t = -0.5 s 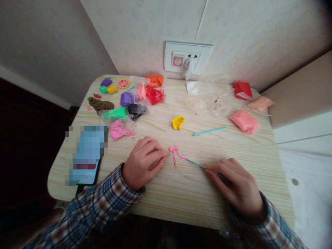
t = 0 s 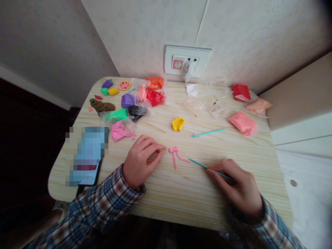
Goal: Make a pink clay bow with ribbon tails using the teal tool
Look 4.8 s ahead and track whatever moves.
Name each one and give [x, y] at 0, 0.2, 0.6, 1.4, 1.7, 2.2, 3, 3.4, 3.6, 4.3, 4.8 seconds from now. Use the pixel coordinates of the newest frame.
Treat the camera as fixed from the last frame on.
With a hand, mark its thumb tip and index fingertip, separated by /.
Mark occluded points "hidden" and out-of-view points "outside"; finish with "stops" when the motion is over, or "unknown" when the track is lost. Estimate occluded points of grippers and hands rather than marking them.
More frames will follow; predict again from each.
teal flat sculpting tool: [210, 169] [217, 163] [220, 158] [214, 144] [204, 138] stops
clear bag of white clay: [198, 90] [198, 90] [198, 90] [198, 90] [198, 90] [198, 89] [177, 126] [178, 125] [178, 123] [181, 120] [179, 118]
left hand: [163, 150]/[167, 150] [167, 151]/[169, 148] [172, 150]/[171, 149] [157, 134]/[161, 135] [160, 114]/[165, 114] [169, 118]/[173, 116] [183, 137]/[182, 127] [176, 124]/[176, 116] [175, 123]/[175, 116] [188, 139]/[181, 135] [185, 136]/[179, 135]
right hand: [211, 171]/[208, 172] [216, 166]/[214, 165] [218, 160]/[216, 157] [213, 150]/[208, 140] [221, 124]/[215, 120] [205, 95]/[203, 93] [204, 123]/[197, 116] [193, 134]/[192, 139] [191, 132]/[190, 139] [188, 129]/[187, 135] [185, 134]/[183, 134]

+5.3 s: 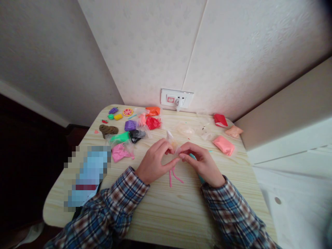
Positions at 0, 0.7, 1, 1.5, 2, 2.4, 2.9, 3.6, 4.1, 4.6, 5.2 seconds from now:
right hand: [178, 155]/[177, 155] [177, 155]/[177, 155] [177, 156]/[177, 156] [179, 155]/[180, 157] [178, 155]/[180, 158] [177, 155]/[179, 158] [178, 155]/[179, 159] [178, 154]/[179, 161] [177, 158]/[179, 164] [179, 158]/[181, 163] [175, 156]/[176, 164]

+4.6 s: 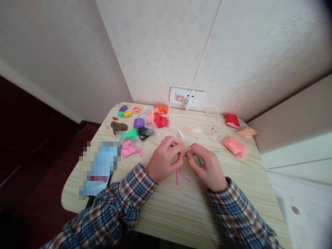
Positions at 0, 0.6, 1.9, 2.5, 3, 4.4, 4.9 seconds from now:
clear bag of white clay: [182, 140] [181, 141] [179, 141] [192, 136] [198, 138] [186, 136] [186, 139]
left hand: [181, 155]/[182, 159] [182, 156]/[183, 160] [183, 153]/[185, 156] [185, 150]/[189, 153] [185, 151]/[190, 149] [178, 148]/[181, 141] [179, 142]/[179, 135]
right hand: [187, 156]/[188, 162] [183, 155]/[183, 163] [186, 157]/[180, 161] [188, 152]/[183, 157] [188, 151]/[182, 155] [195, 150]/[191, 156] [199, 151]/[192, 153]

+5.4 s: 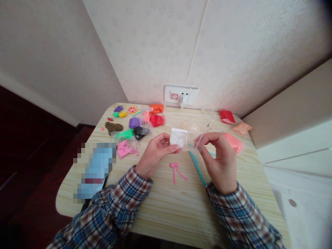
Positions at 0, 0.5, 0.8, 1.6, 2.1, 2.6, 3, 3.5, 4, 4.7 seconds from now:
clear bag of white clay: [183, 139] [185, 142] [186, 144] [187, 145] [185, 142] [167, 120] [167, 119] [169, 124] stops
small piece of white clay: hidden hidden hidden hidden [201, 140] [222, 135] [202, 140] [188, 146] [184, 145] [195, 140]
left hand: [181, 148]/[178, 141] [182, 147]/[182, 144] [184, 149]/[183, 147] [188, 148]/[183, 148] [183, 144]/[180, 145] [165, 124]/[165, 123] [165, 129]/[163, 118] [190, 150]/[190, 147] [163, 153]/[163, 154] [137, 153]/[139, 152]
right hand: [197, 144]/[200, 145] [191, 148]/[185, 140] [190, 148]/[184, 143] [187, 149]/[188, 150] [205, 137]/[205, 138] [221, 131]/[217, 127] [205, 137]/[206, 135] [191, 147]/[190, 148] [190, 150]/[182, 143] [200, 142]/[192, 141]

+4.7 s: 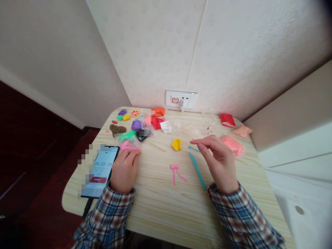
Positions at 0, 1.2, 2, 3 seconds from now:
small piece of white clay: [194, 142] [181, 153] [183, 153] [180, 150]
left hand: [138, 154]/[141, 153] [181, 152]/[182, 154] [187, 158]/[185, 155] [181, 150]/[183, 147]
right hand: [198, 144]/[191, 143] [182, 156]/[183, 161] [181, 153]/[187, 159] [186, 155]/[185, 153]

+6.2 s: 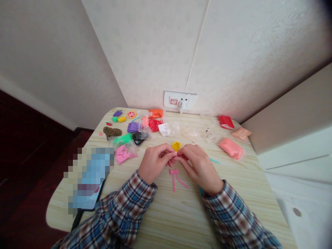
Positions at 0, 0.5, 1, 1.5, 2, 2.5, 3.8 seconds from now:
small piece of white clay: [175, 156] [177, 155] [178, 162] [180, 155] [183, 160] [180, 163] [181, 158]
left hand: [179, 153]/[176, 159] [179, 157]/[179, 157] [179, 157]/[177, 166] [179, 155]/[181, 155] [184, 163]/[185, 161] [184, 161]/[178, 157] [184, 160]/[182, 158]
right hand: [175, 159]/[177, 161] [181, 155]/[180, 161] [176, 164]/[179, 166] [182, 158]/[184, 165] [178, 163]/[189, 170] [175, 166]/[181, 168] [182, 160]/[184, 170]

